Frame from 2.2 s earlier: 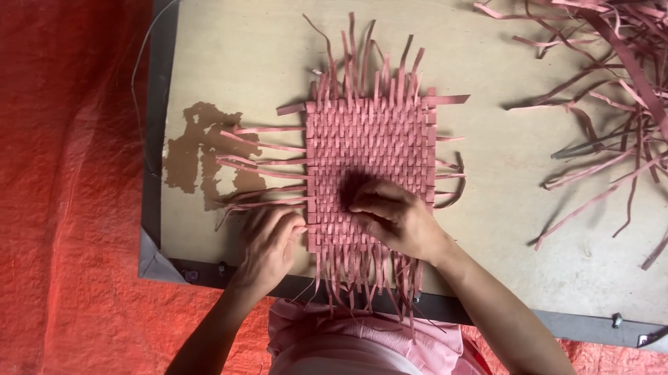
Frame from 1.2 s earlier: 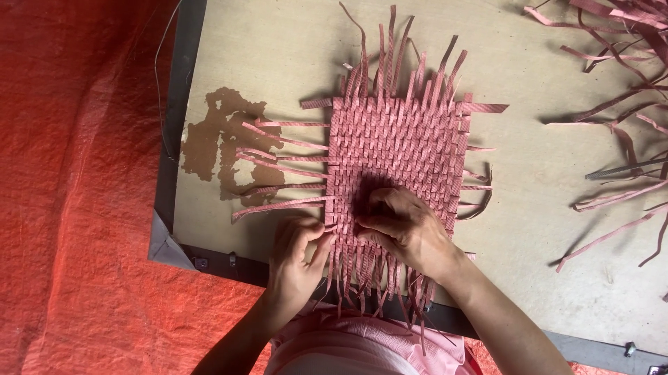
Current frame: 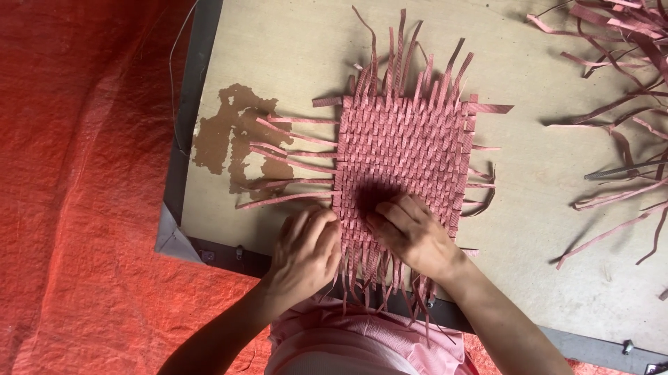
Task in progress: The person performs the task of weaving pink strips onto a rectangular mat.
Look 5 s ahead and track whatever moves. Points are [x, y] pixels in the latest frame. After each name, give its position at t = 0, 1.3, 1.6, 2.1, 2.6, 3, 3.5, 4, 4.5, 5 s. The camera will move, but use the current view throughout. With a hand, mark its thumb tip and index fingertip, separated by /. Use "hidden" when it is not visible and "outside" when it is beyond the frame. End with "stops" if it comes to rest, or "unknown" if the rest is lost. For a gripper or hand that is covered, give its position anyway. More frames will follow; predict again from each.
left hand: [335, 233]/[336, 229] [362, 227]/[355, 227] [358, 225]/[353, 227] [360, 219]/[354, 223] [346, 212]/[350, 214] [334, 233]/[336, 216] [341, 235]/[331, 218] [335, 239]/[335, 218] [338, 240]/[344, 224] [335, 236]/[337, 230]
right hand: [373, 226]/[373, 223] [389, 213]/[384, 211] [388, 213]/[383, 210] [378, 228]/[380, 226] [378, 224]/[379, 228] [380, 221]/[377, 217] [377, 222]/[371, 219] [388, 213]/[375, 213] [384, 229]/[378, 225] [382, 232]/[379, 229]

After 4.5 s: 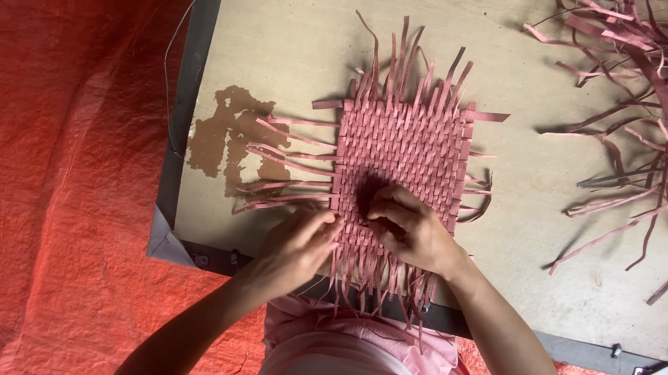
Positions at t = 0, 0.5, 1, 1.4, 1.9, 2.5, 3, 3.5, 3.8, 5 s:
pink woven mat: [399, 178] [403, 177] [403, 179] [398, 183] [391, 185] [388, 183] [392, 183] [392, 182] [391, 183] [380, 168]
left hand: [333, 236]/[339, 221] [330, 232]/[332, 227] [321, 239]/[336, 223] [351, 237]/[355, 234] [348, 233]/[344, 234] [344, 233]/[336, 232] [348, 239]/[339, 239] [348, 238]/[334, 241] [340, 235]/[330, 239] [324, 213]/[321, 212]
right hand: [379, 225]/[373, 222] [376, 229]/[374, 226] [397, 216]/[382, 217] [400, 213]/[382, 214] [385, 226]/[372, 224] [366, 235]/[362, 228] [375, 230]/[373, 229] [375, 223]/[373, 225] [373, 223]/[371, 225] [370, 216]/[366, 212]

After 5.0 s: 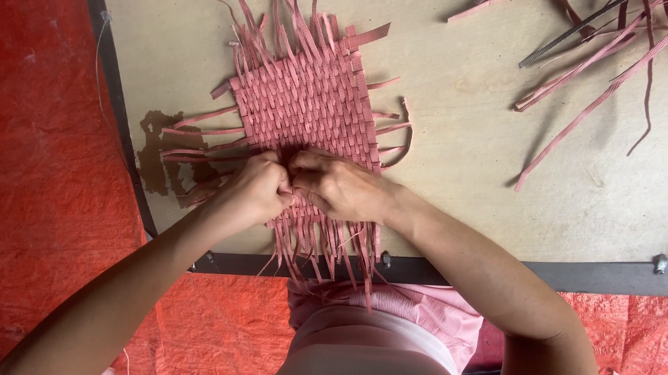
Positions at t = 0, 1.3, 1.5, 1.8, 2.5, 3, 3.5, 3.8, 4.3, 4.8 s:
left hand: [282, 200]/[282, 198] [254, 218]/[251, 210] [275, 216]/[269, 206] [273, 216]/[267, 203] [280, 219]/[277, 200] [292, 229]/[273, 203] [293, 227]/[278, 202] [292, 228]/[279, 203] [296, 223]/[282, 201] [292, 214]/[284, 196]
right hand: [293, 194]/[294, 191] [296, 208]/[293, 203] [306, 210]/[302, 201] [306, 203]/[309, 198] [319, 182]/[314, 182] [306, 202]/[289, 198] [311, 205]/[301, 200] [310, 218]/[300, 210] [375, 160]/[372, 151] [392, 180]/[378, 170]

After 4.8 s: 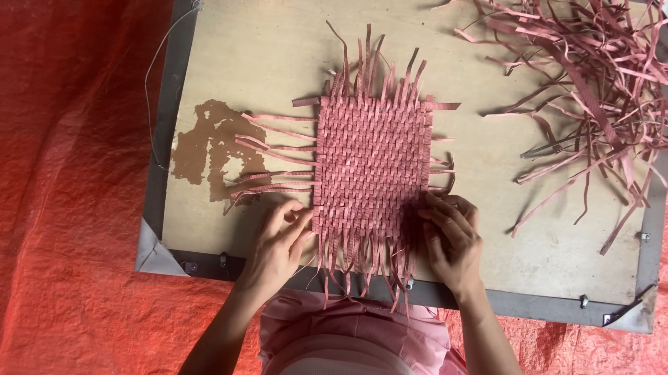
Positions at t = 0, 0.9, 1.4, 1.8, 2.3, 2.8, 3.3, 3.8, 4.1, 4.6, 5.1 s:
pink woven mat: [373, 169] [369, 169] [375, 167] [377, 168] [375, 171] [375, 172] [377, 181] stops
left hand: [312, 230]/[312, 211] [304, 234]/[311, 209] [320, 221]/[340, 200] [373, 221]/[403, 207] [385, 227]/[395, 219] [385, 229]/[392, 220] [419, 216]/[427, 195] [412, 225]/[432, 200] stops
right hand: [428, 222]/[419, 212] [428, 221]/[419, 216] [444, 235]/[438, 232] [409, 258]/[408, 243] [385, 243]/[392, 238] [434, 208]/[432, 206] [447, 186]/[449, 179] [441, 193]/[438, 189] [447, 192]/[436, 188] [432, 192]/[431, 189] [423, 189]/[439, 200]

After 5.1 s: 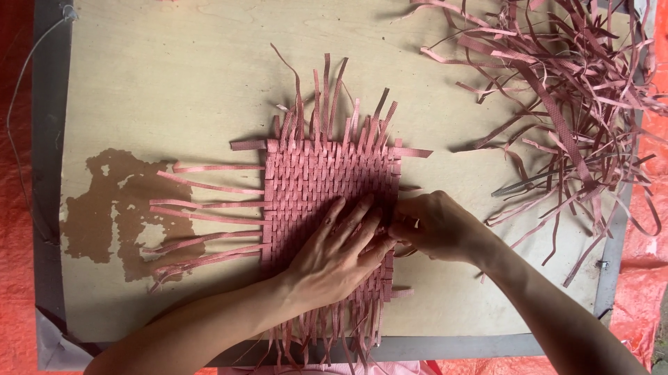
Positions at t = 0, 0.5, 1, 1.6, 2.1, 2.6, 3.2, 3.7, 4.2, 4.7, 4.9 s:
left hand: [373, 267]/[394, 239] [373, 267]/[393, 241] [376, 265]/[389, 245] [378, 262]/[389, 249] [376, 256]/[371, 227] [376, 255]/[368, 228] [376, 257]/[366, 235] [373, 256]/[378, 223] [376, 266]/[389, 226] [366, 260]/[378, 216] [369, 269]/[385, 211]
right hand: [383, 222]/[401, 232] [384, 220]/[408, 230] [390, 227]/[395, 224] [392, 230]/[388, 226] [392, 230]/[389, 225] [388, 233]/[383, 229] [382, 240]/[381, 235] [394, 228]/[388, 222] [401, 228]/[401, 224] [397, 229]/[402, 228] [393, 232]/[396, 230]

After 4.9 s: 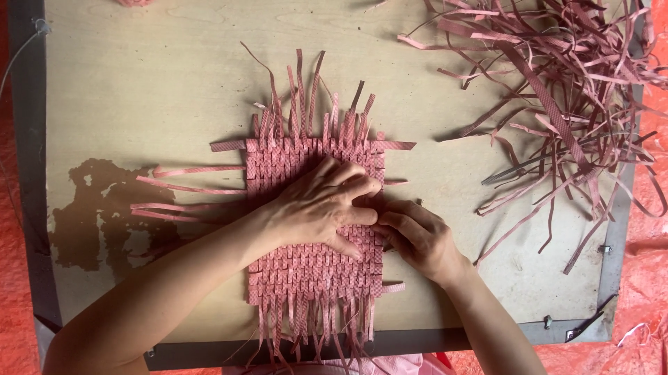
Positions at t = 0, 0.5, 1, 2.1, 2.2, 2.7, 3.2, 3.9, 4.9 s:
pink woven mat: [314, 218] [316, 220] [315, 221] [315, 220] [315, 220] [317, 213] [318, 208] stops
left hand: [353, 261]/[368, 201] [355, 265]/[368, 222] [351, 262]/[362, 222] [354, 260]/[368, 221] [354, 261]/[368, 221] [367, 247]/[355, 211] stops
right hand: [374, 222]/[377, 220] [372, 222]/[380, 228] [377, 225]/[385, 229] [369, 222]/[367, 215] [369, 220]/[366, 217] [380, 216]/[376, 214] [383, 212]/[372, 210] [379, 201]/[380, 201] [376, 203]/[377, 202]

